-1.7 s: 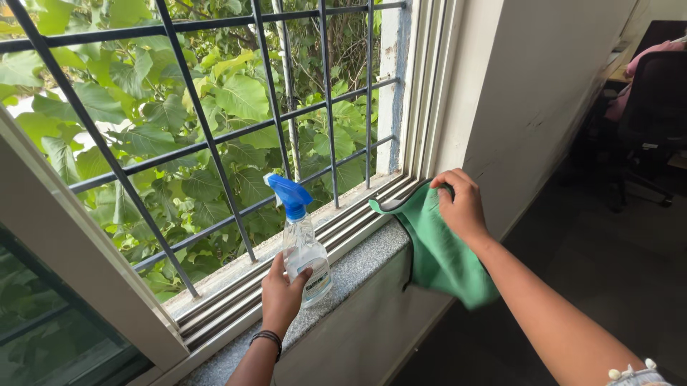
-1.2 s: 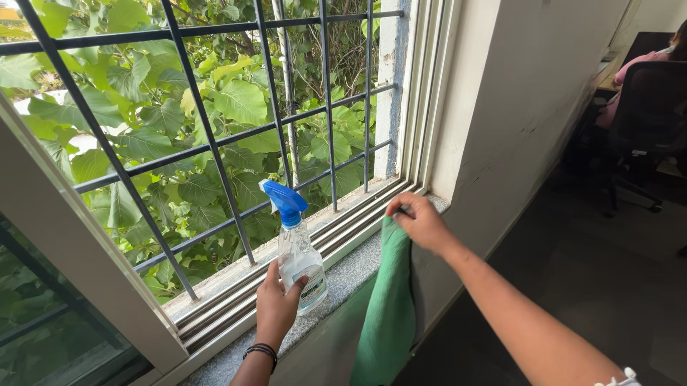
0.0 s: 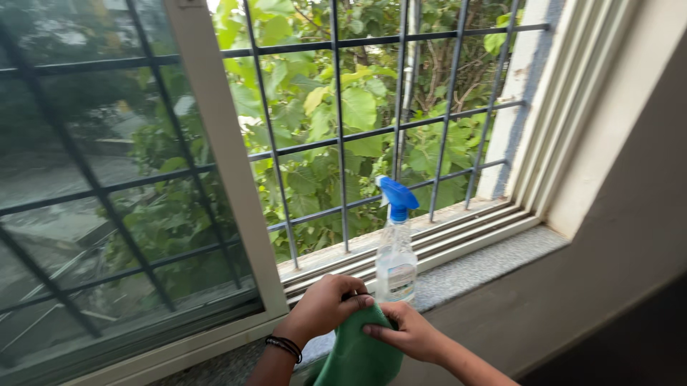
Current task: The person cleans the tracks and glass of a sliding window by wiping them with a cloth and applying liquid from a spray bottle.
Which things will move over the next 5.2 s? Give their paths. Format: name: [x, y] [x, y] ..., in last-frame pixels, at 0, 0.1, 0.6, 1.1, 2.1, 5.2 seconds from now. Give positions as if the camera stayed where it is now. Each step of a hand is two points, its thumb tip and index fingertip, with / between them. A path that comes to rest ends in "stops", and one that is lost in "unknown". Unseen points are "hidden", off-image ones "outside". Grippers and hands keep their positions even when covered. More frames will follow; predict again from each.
green and grey cleaning cloth: [363, 348] [350, 347] [303, 307] [286, 303] [208, 249] outside
left hand: [369, 301]/[361, 300] [354, 292]/[345, 292] [301, 343]/[275, 298] [279, 324]/[260, 285] [179, 293]/[189, 243] [31, 51]/[22, 1]
right hand: [366, 331]/[362, 325] [354, 323]/[349, 325] [321, 257]/[311, 252] [262, 258]/[241, 234] [201, 183]/[194, 158] outside

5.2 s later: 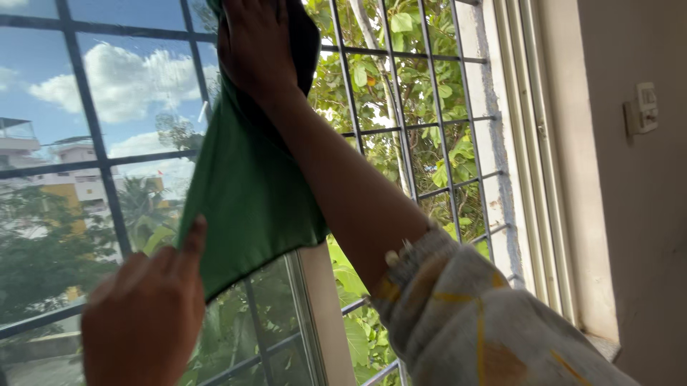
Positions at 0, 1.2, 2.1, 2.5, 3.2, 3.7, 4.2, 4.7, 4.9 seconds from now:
green and grey cleaning cloth: [255, 172] outside outside outside outside outside outside outside outside
left hand: [190, 263]/[194, 223] outside outside outside outside outside outside outside outside
right hand: [228, 33]/outside outside outside outside outside outside outside outside outside/[378, 385]

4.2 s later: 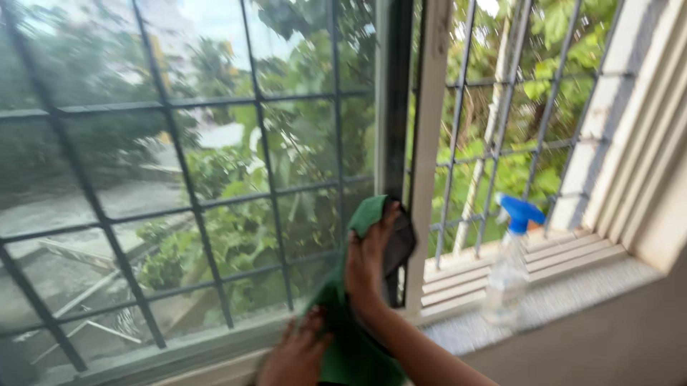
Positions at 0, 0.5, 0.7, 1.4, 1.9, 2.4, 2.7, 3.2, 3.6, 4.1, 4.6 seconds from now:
green and grey cleaning cloth: [354, 295] [366, 324] [388, 295] [403, 264] [414, 195] [379, 55] [371, 86] outside outside [324, 9] outside
left hand: [320, 357]/[326, 338] [336, 369]/[332, 363] [359, 348]/[357, 340] [387, 320]/[383, 318] [383, 273]/[384, 267] [312, 125]/[283, 46] [284, 101]/[236, 21] [128, 117]/[17, 12] [163, 94]/outside [21, 150]/outside [7, 141]/outside
right hand: [355, 235]/[384, 210] [372, 293]/[370, 264] [408, 253]/[431, 224] [415, 216]/[422, 194] [400, 142]/[404, 120] outside outside outside outside outside outside

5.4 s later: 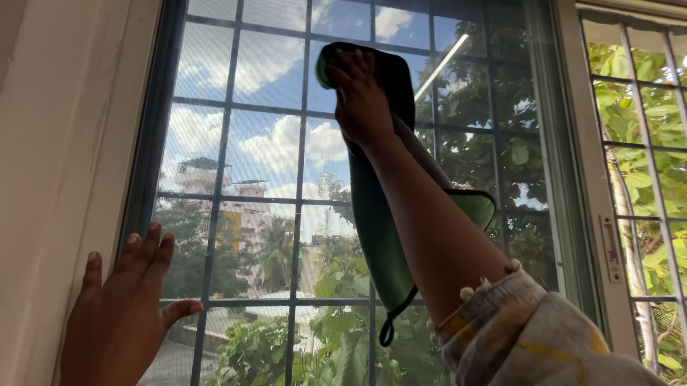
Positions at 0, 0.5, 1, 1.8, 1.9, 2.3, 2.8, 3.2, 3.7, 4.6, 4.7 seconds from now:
green and grey cleaning cloth: [386, 177] [352, 215] [331, 183] [324, 180] [330, 185] [312, 137] [263, 191] [225, 249] [232, 217] [271, 271] [293, 265]
left hand: [201, 305]/[163, 238] [164, 310]/[120, 259] [173, 360]/[139, 277] [254, 339]/[218, 266] [245, 344]/[212, 276] [210, 324]/[214, 294] [227, 344]/[199, 287] [198, 334]/[161, 285] [142, 360]/[132, 314] [216, 336]/[193, 285] [259, 331]/[239, 281]
right hand: [342, 88]/[330, 69] [270, 184]/[233, 176] [261, 85]/[244, 69] [236, 129]/[204, 125] [248, 155]/[209, 152] [247, 36]/[240, 7] [183, 99]/[173, 66] [141, 200]/[116, 173] [159, 149]/[124, 121] [196, 223]/[160, 210] [225, 216]/[190, 201]

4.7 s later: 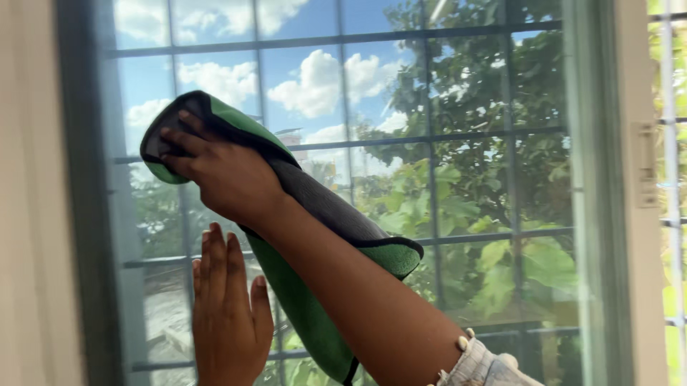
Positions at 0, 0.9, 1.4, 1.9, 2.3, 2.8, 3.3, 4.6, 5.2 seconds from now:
green and grey cleaning cloth: [288, 214] [500, 162] [523, 183] [546, 256] [544, 293] [516, 212] [505, 224] [351, 194] [335, 222]
left hand: [256, 281]/[229, 236] [513, 270]/[518, 226] [491, 274]/[506, 237] [507, 364]/[503, 329] [508, 367]/[520, 343] [509, 276]/[515, 234] [463, 267]/[477, 227] [304, 246]/[318, 216] [279, 280]/[296, 242]
right hand: [208, 172]/[167, 160] [479, 84]/[464, 59] [529, 113]/[527, 78] [536, 205]/[532, 173] [533, 250]/[521, 227] [508, 146]/[504, 114] [503, 134]/[500, 104] [338, 150]/[324, 115] [318, 168]/[297, 135]

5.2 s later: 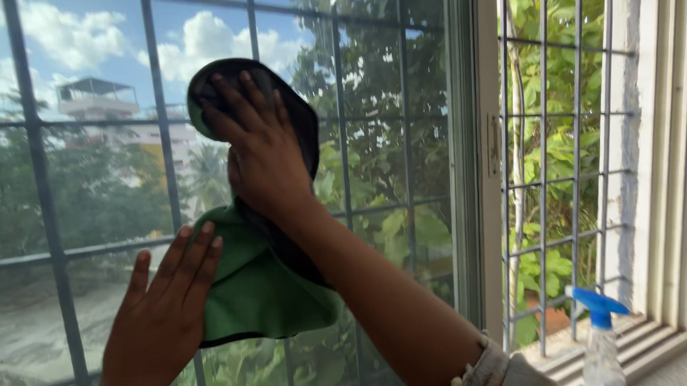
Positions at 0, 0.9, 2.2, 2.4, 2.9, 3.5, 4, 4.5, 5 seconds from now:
green and grey cleaning cloth: [263, 214] [188, 230] outside outside outside [103, 340] [22, 225] [51, 320] outside
left hand: [191, 294]/[213, 243] [106, 329]/[136, 270] outside [2, 385]/outside outside/[52, 378] outside/[56, 374] outside outside outside
right hand: [236, 149]/[204, 105] [152, 151]/[103, 100] outside outside outside [66, 305]/outside outside [28, 317]/outside outside

